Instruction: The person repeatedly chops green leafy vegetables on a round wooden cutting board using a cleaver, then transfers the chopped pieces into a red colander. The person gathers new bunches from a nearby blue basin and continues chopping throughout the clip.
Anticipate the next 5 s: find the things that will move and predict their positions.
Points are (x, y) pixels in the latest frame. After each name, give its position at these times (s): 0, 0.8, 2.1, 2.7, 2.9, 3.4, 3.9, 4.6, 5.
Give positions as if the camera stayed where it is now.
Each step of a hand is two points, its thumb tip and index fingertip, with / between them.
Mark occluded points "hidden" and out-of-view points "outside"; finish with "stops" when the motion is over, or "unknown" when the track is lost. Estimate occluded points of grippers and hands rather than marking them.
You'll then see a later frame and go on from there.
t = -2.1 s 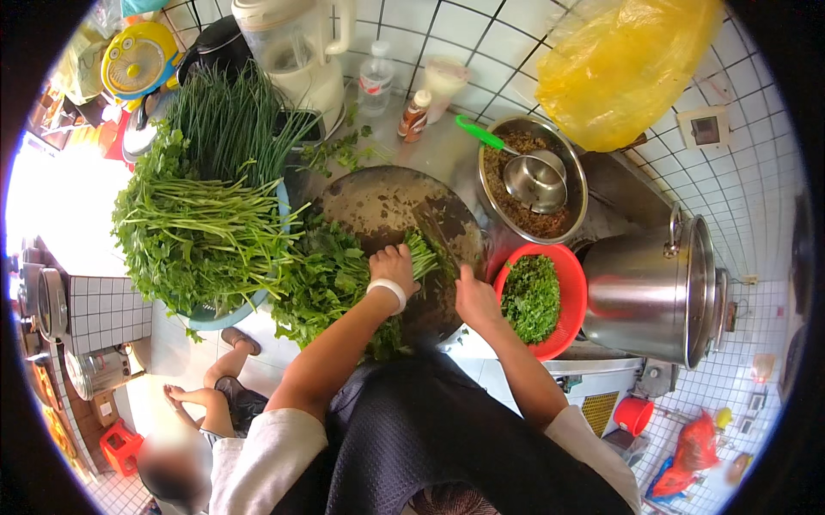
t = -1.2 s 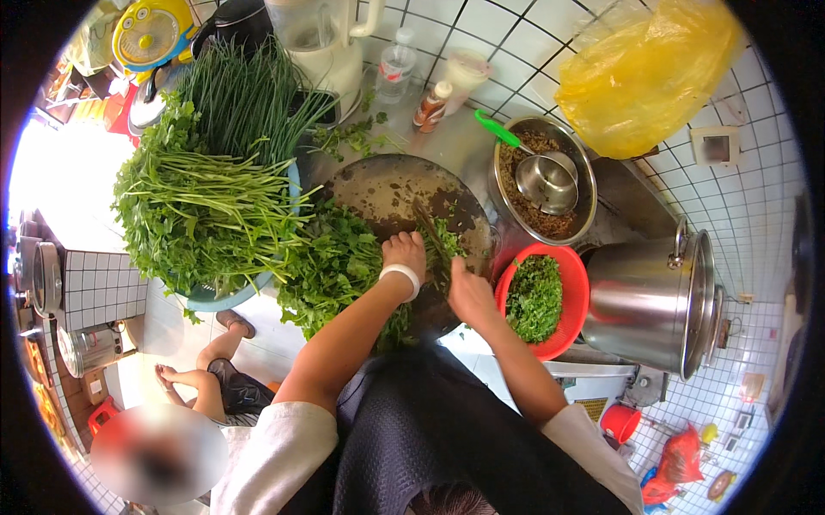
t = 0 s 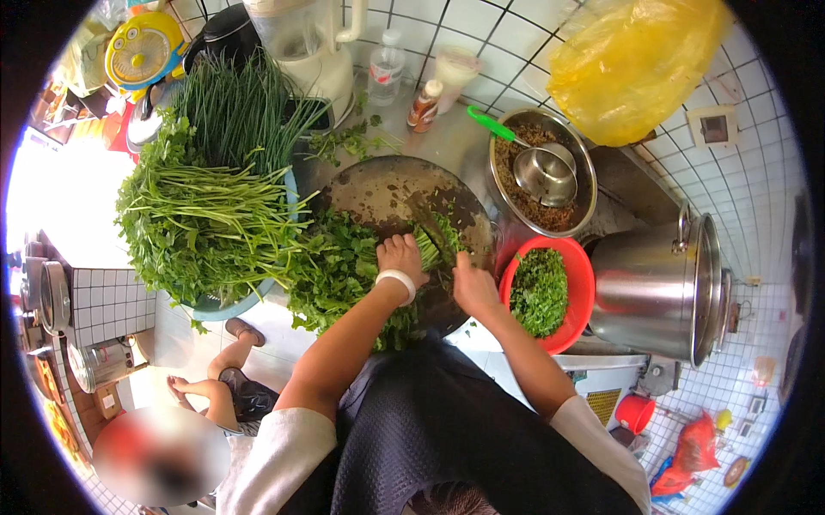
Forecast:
steel cleaver: (436, 233) (480, 301) (424, 254) (520, 273) (524, 284) (521, 288) (517, 287) stops
left hand: (423, 279)/(403, 245) (424, 290)/(384, 231) (417, 291)/(392, 252) (416, 233)/(425, 232) (414, 235)/(423, 234) (412, 236)/(417, 230) (410, 245)/(410, 242) (428, 234)/(436, 229) (413, 195)/(416, 190)
right hand: (463, 278)/(463, 265) (507, 342)/(506, 330) (448, 301)/(447, 287) (521, 317)/(530, 313) (522, 326)/(529, 325) (519, 331)/(527, 329) stops

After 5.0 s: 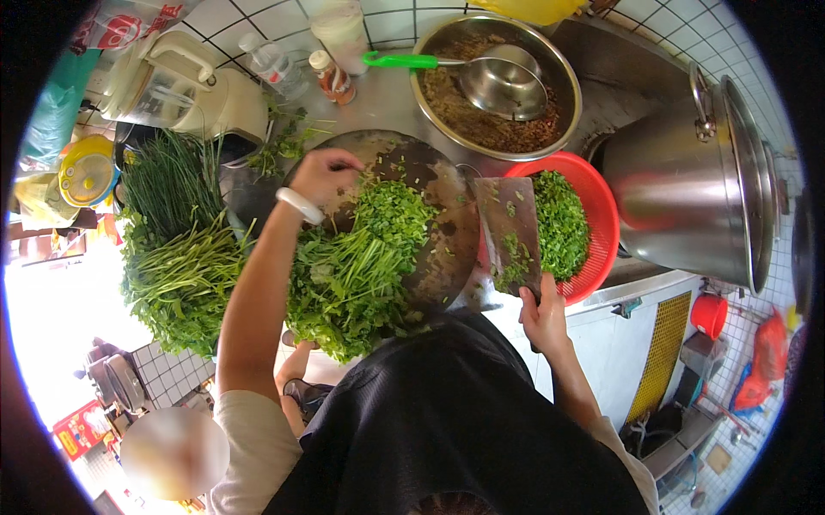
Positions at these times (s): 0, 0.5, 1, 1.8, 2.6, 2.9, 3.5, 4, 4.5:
steel cleaver: (511, 238) (495, 244) (484, 248) (467, 255) (445, 261) (452, 259) (391, 240) (386, 230) (378, 238)
left hand: (354, 175)/(357, 167) (302, 179)/(310, 165) (353, 229)/(359, 224) (318, 193)/(321, 191) (281, 187)/(276, 161) (384, 276)/(343, 219) (397, 284)/(350, 240) (392, 278)/(344, 242) (397, 275)/(355, 249)
right hand: (522, 291)/(531, 283) (513, 291)/(522, 291) (505, 295)/(513, 291) (491, 302)/(500, 290) (482, 304)/(490, 289) (487, 301)/(494, 285) (444, 280)/(444, 271) (431, 262)/(427, 251) (417, 263)/(415, 254)

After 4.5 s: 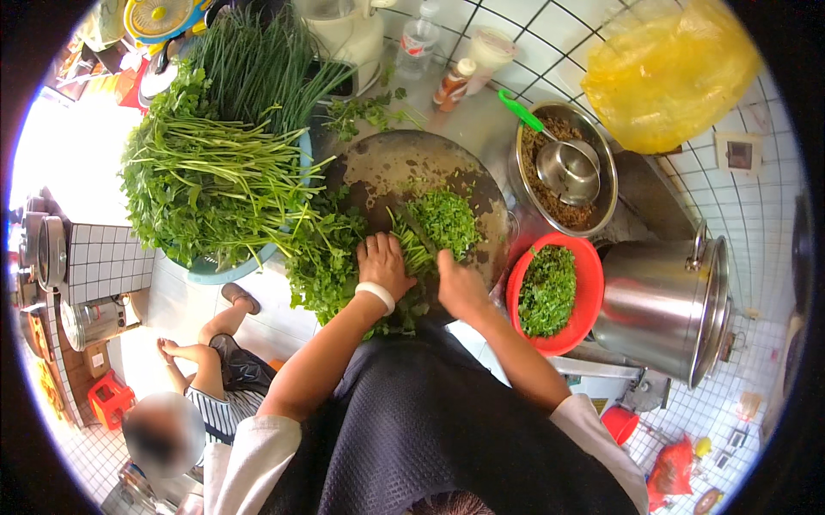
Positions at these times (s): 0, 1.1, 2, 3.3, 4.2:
steel cleaver: (421, 236) (433, 246) (430, 230) (440, 234) (451, 299)
left hand: (413, 275)/(388, 236) (421, 292)/(388, 234) (426, 283)/(400, 236) (418, 277)/(393, 244) (412, 293)/(375, 233)
right hand: (445, 272)/(448, 263) (471, 296)/(470, 284) (454, 274)/(458, 265) (467, 283)/(470, 274) (490, 342)/(487, 332)

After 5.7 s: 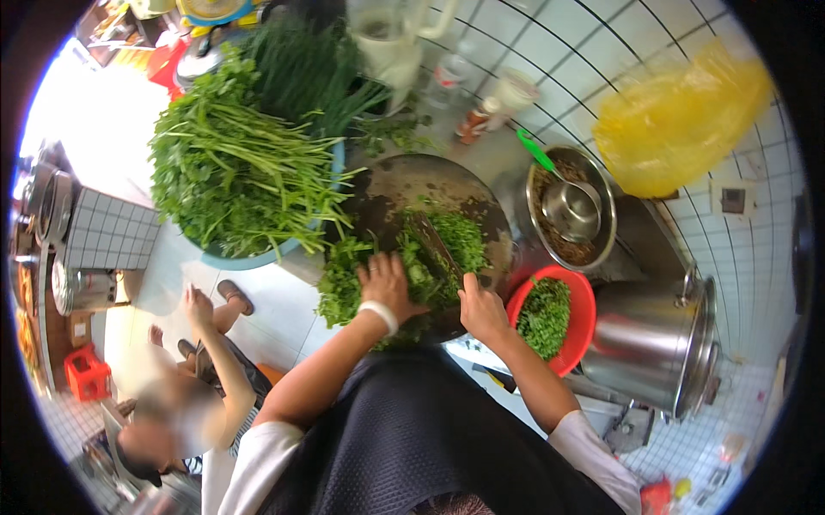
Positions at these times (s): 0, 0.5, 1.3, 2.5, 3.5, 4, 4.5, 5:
steel cleaver: (441, 251) (431, 253) (427, 256) (470, 255) (420, 280) (410, 262) (429, 267) (422, 272)
bunch of leafy green cilantro: (373, 282) (373, 287) (376, 285) (394, 283) (376, 292) (376, 285) (385, 296) (382, 298)
left hand: (422, 305)/(394, 255) (414, 302)/(397, 269) (405, 285)/(412, 275) (412, 239)/(403, 216) (397, 294)/(404, 284) (400, 297)/(408, 282) (373, 287)/(369, 253) (390, 310)/(390, 287)
right hand: (462, 295)/(468, 286) (454, 297)/(458, 290) (451, 305)/(453, 293) (483, 309)/(494, 300) (447, 319)/(447, 308) (439, 312)/(441, 298) (454, 315)/(461, 303) (457, 317)/(455, 303)

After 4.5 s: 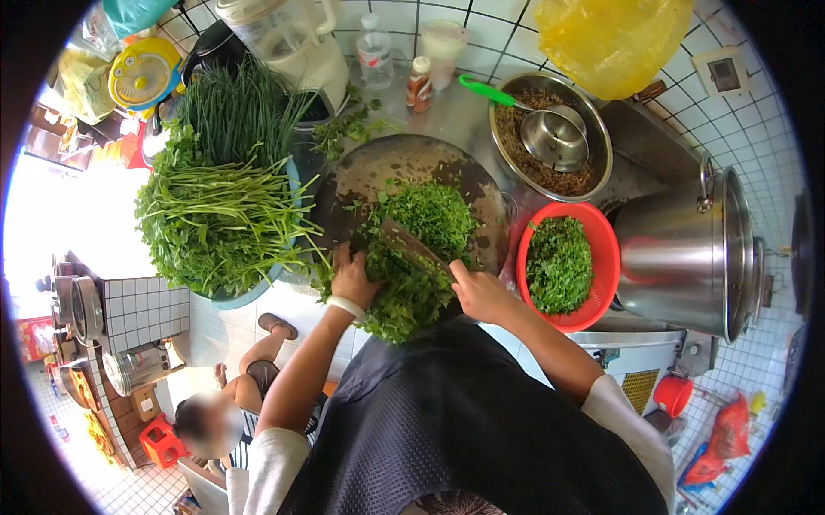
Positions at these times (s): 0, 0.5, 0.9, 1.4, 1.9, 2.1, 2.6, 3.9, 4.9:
steel cleaver: (415, 246) (412, 253) (409, 252) (387, 253) (398, 250) (391, 257) (419, 231) (403, 270) (393, 252)
bunch of leafy green cilantro: (389, 286) (385, 289) (377, 284) (369, 288) (378, 283) (375, 284) (384, 275) (383, 291) (382, 287)
left hand: (376, 281)/(360, 251) (397, 298)/(389, 277) (409, 311)/(394, 276) (400, 282)/(403, 271) (402, 286)/(403, 275) (404, 284)/(405, 273) (407, 265)/(403, 260) (405, 280)/(406, 271) (409, 283)/(407, 274)
right hand: (456, 286)/(459, 271) (462, 287)/(456, 273) (451, 289)/(449, 276) (437, 294)/(431, 280) (445, 289)/(440, 275) (438, 294)/(434, 283) (453, 273)/(456, 260) (447, 302)/(445, 293) (443, 283)/(438, 270)

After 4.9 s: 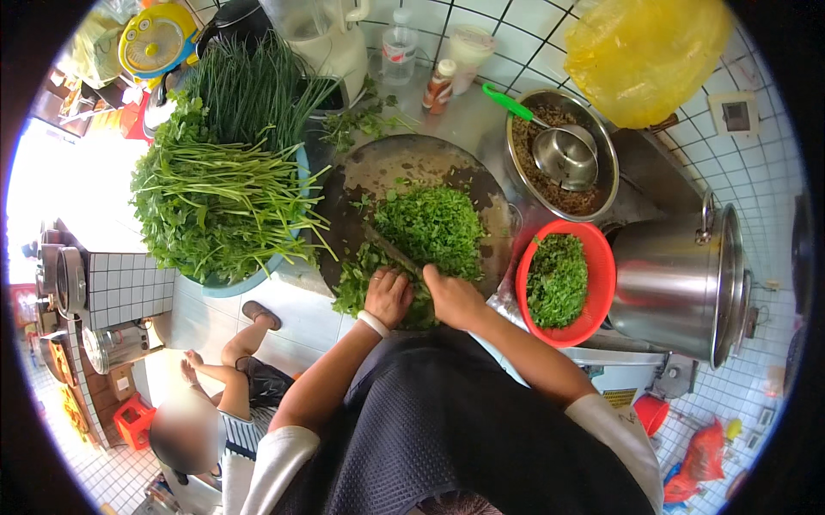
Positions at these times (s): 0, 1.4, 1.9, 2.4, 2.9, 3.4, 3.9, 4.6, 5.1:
steel cleaver: (394, 252) (425, 254) (407, 253) (416, 232) (446, 237) hidden hidden hidden hidden
bunch of leafy green cilantro: (379, 287) (381, 292) (382, 286) (390, 275) (405, 277) (433, 263) (439, 261) (437, 266) (423, 267)
left hand: (407, 286)/(406, 276) (401, 289)/(398, 279) (410, 281)/(406, 270) (422, 275)/(417, 267) (439, 279)/(431, 270) (462, 273)/(461, 260) (470, 270)/(467, 256) (464, 276)/(462, 261) (452, 278)/(447, 257)
right hand: (442, 288)/(438, 275) (459, 291)/(463, 279) (456, 295)/(450, 275) (443, 276)/(444, 246) (467, 268)/(476, 238) (508, 257)/(529, 231) (537, 255)/(551, 228) unknown

